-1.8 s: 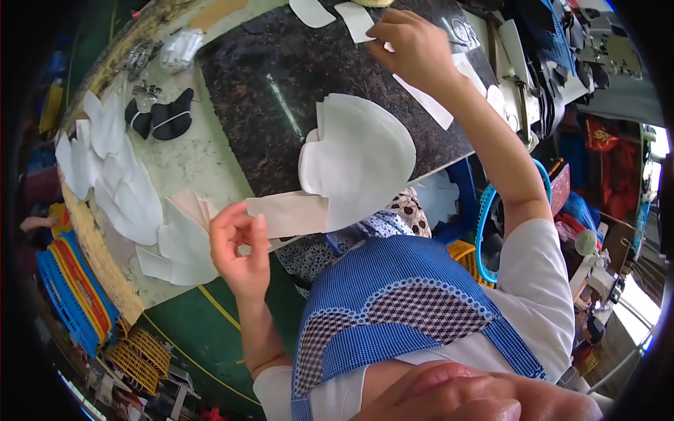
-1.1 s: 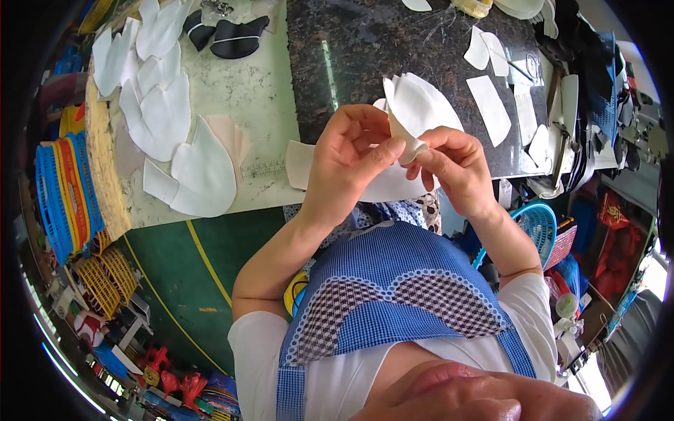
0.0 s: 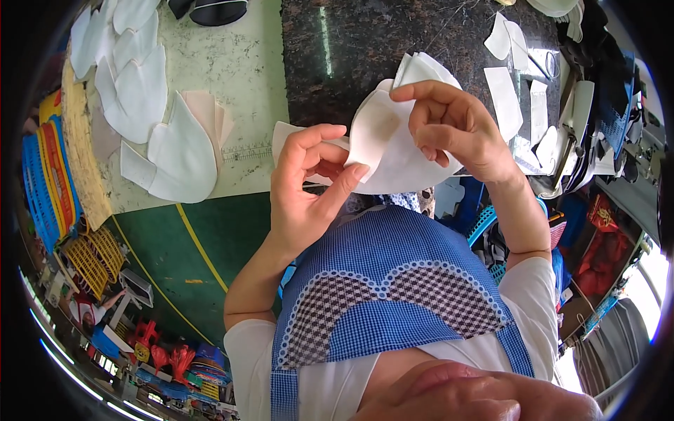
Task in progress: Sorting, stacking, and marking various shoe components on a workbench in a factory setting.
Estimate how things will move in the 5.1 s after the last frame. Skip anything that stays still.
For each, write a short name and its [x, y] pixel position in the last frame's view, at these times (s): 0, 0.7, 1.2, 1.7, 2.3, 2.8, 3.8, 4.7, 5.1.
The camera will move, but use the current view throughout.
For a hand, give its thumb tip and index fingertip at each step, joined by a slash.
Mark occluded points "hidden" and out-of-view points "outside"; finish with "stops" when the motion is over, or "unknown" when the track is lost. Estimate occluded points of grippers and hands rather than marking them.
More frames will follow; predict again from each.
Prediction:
white shoe upper: [183, 157] [183, 157] [183, 157] [183, 157] [127, 174] [430, 135] [427, 123] stops
beige fabric strip: [201, 114] [201, 114] [201, 114] [201, 114] [201, 114] [201, 114] [319, 220] [322, 166] [327, 161]
left hand: [363, 170]/[339, 128] [366, 158]/[341, 126] [365, 165]/[361, 146] [357, 196]/[348, 174] [126, 212]/[121, 213] [343, 202]/[331, 200] [298, 229]/[299, 206] [284, 148]/[288, 155] [289, 147]/[288, 155]
right hand: [419, 138]/[402, 97] [403, 103]/[410, 100] [421, 91]/[425, 75] [475, 94]/[474, 62] [501, 146]/[476, 155] [457, 147]/[457, 100] [444, 250]/[418, 193] [370, 164]/[379, 135] [371, 161]/[378, 134]

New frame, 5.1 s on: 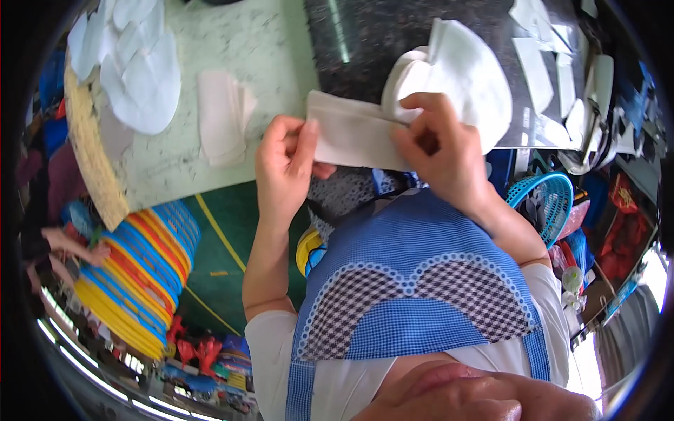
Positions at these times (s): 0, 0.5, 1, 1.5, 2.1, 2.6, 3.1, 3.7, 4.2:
beige fabric strip: [358, 135] [338, 138] stops
small curved fabric piece: outside outside outside [432, 163] [403, 91] stops
white shoe upper: [144, 92] [144, 92] [144, 92] [144, 92] [144, 92] [144, 92] [144, 92] [171, 90] hidden
left hand: [315, 124]/[314, 133] [259, 132]/[242, 120] [315, 118]/[295, 93] [416, 165]/[408, 155] [374, 118]/[375, 97] [423, 174]/[410, 129] [338, 122]/[303, 97] [181, 102]/[168, 96] unknown
right hand: [403, 134]/[410, 105] [536, 43]/[538, 39] outside [464, 145]/[440, 98] [447, 58]/[441, 28] [450, 109]/[419, 15] [546, 9]/[535, 20] [517, 67]/[491, 87] [500, 24]/[472, 39]

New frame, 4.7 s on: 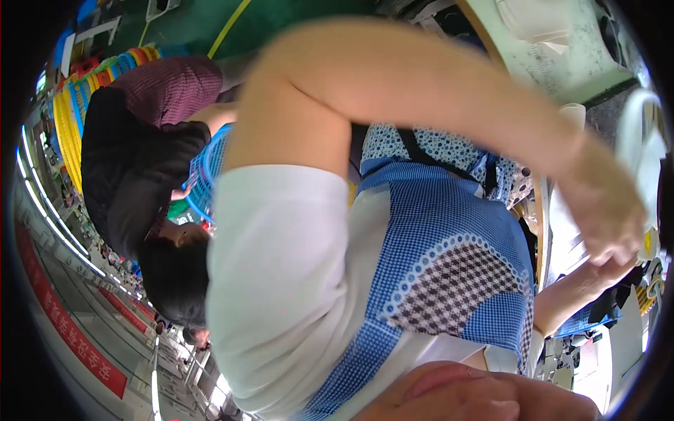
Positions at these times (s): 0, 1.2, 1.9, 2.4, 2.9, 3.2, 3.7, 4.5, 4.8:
white shoe upper: [640, 158] [559, 178] [559, 178] [559, 178] [559, 178] [567, 166] [585, 180] stops
beige fabric strip: [532, 19] [532, 19] [532, 19] outside [445, 115] [441, 162] [453, 211] [495, 121] [507, 126]
left hand: [596, 252]/[614, 246] [451, 177]/[460, 161] [423, 203]/[433, 162] outside [495, 132]/[509, 115] [449, 167]/[462, 161] [455, 215]/[461, 198] [487, 75]/[459, 81] [491, 76]/[464, 82]
right hand: [640, 247]/[638, 215] [576, 170]/[580, 156] [416, 213]/[394, 193] [555, 262]/[523, 269] [542, 247]/[597, 207] [490, 193]/[528, 157] [493, 246]/[501, 221] [517, 158]/[520, 165] [520, 159]/[523, 169]

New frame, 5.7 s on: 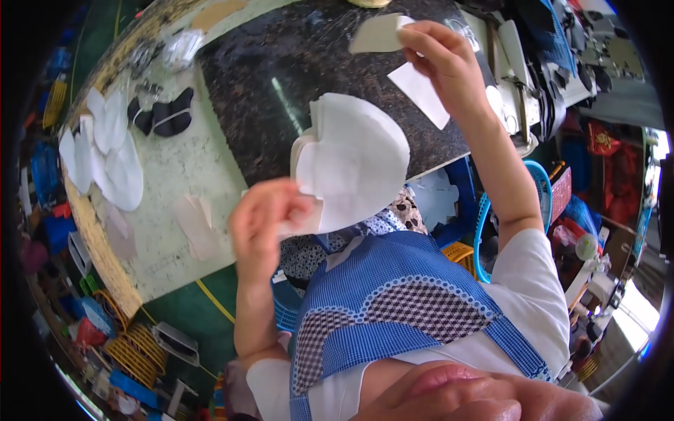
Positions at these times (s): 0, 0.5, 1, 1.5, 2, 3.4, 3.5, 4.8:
small curved fabric piece: [379, 35] [348, 199] [303, 166] [299, 178] [299, 178] hidden hidden hidden
white shoe upper: [120, 176] [120, 176] [120, 176] [128, 172] [123, 159] [346, 153] stops
beige fabric strip: [196, 225] [196, 225] [196, 225] [196, 225] [196, 225] [165, 237] [173, 242] [285, 210]
left hand: [277, 192]/[295, 187] [355, 210]/[349, 206] [315, 184]/[312, 200] [141, 176]/[126, 180] [130, 189]/[128, 184] [161, 243]/[159, 240] [166, 249]/[166, 246] [252, 204]/[263, 211]
right hand: [409, 35]/[402, 44] [377, 187]/[370, 167] [332, 142]/[344, 135] [407, 68]/[402, 65] [411, 96]/[402, 95] [407, 149]/[399, 114] [404, 161]/[394, 122] [326, 199]/[342, 196]

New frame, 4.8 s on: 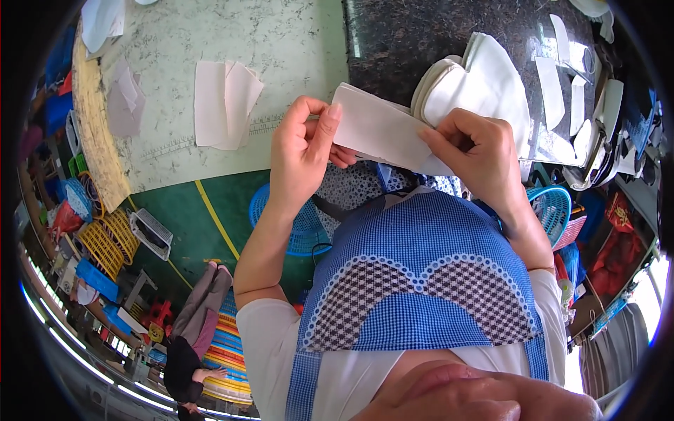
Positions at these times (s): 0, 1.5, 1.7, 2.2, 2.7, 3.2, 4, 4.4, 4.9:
small curved fabric piece: [560, 38] [457, 176] [463, 147] [437, 87] [442, 95] [442, 95] hidden hidden hidden
white shoe upper: [102, 21] [102, 21] [102, 21] [102, 21] [102, 21] hidden [483, 109] stops
beige fabric strip: [212, 103] [212, 103] [212, 103] [212, 103] [212, 103] [212, 103] [193, 99] [412, 228] [377, 126]
left hand: [338, 105]/[340, 118] [459, 188]/[455, 173] [437, 165]/[430, 170] [421, 109]/[403, 111] [271, 8]/outside unknown
right hand: [430, 136]/[445, 142] [489, 185]/[489, 174] [491, 136]/[494, 146] [461, 80]/[482, 69] [568, 70]/[561, 86] [577, 151]/[538, 77] [554, 120]/[566, 95] [453, 213]/[454, 208] [429, 139]/[444, 148]

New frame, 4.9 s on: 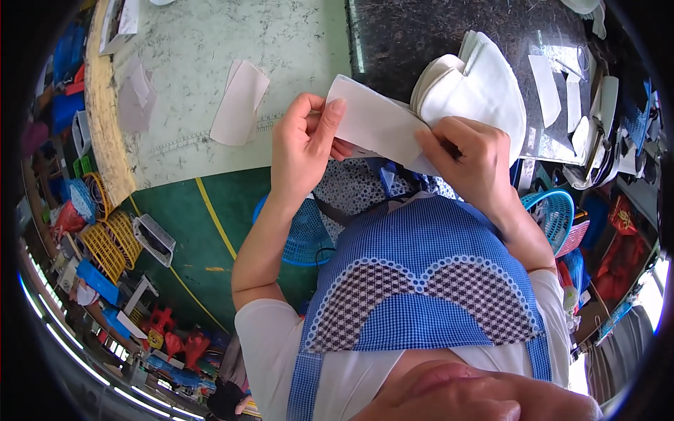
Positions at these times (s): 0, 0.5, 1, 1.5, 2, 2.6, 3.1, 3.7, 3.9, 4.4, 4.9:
beige fabric strip: [377, 121] [374, 120] [350, 122] stops
wide off-white fabric strip: [544, 89] [544, 89] [544, 89] [455, 178] [428, 82] [421, 72] [415, 97] stops
white shoe upper: outside outside outside outside outside outside outside [409, 62] [474, 94] [485, 108] [484, 103]
left hand: [344, 101]/[340, 119] [339, 98]/[338, 115] [275, 116]/[255, 103] [457, 186]/[445, 126] [416, 103]/[399, 113] [450, 173]/[438, 127] outside [446, 144]/[436, 133] [373, 170]/[356, 154] [243, 104]/[224, 105] [226, 104]/[221, 104]
right hand: [428, 135]/[443, 145] [424, 137]/[438, 144] [531, 119]/[540, 116] [512, 186]/[506, 177] [457, 76]/[467, 79] [459, 123]/[456, 88] [560, 94]/[546, 84] [475, 97]/[436, 69] [505, 108]/[492, 79] [544, 102]/[555, 76] [477, 174]/[468, 145]

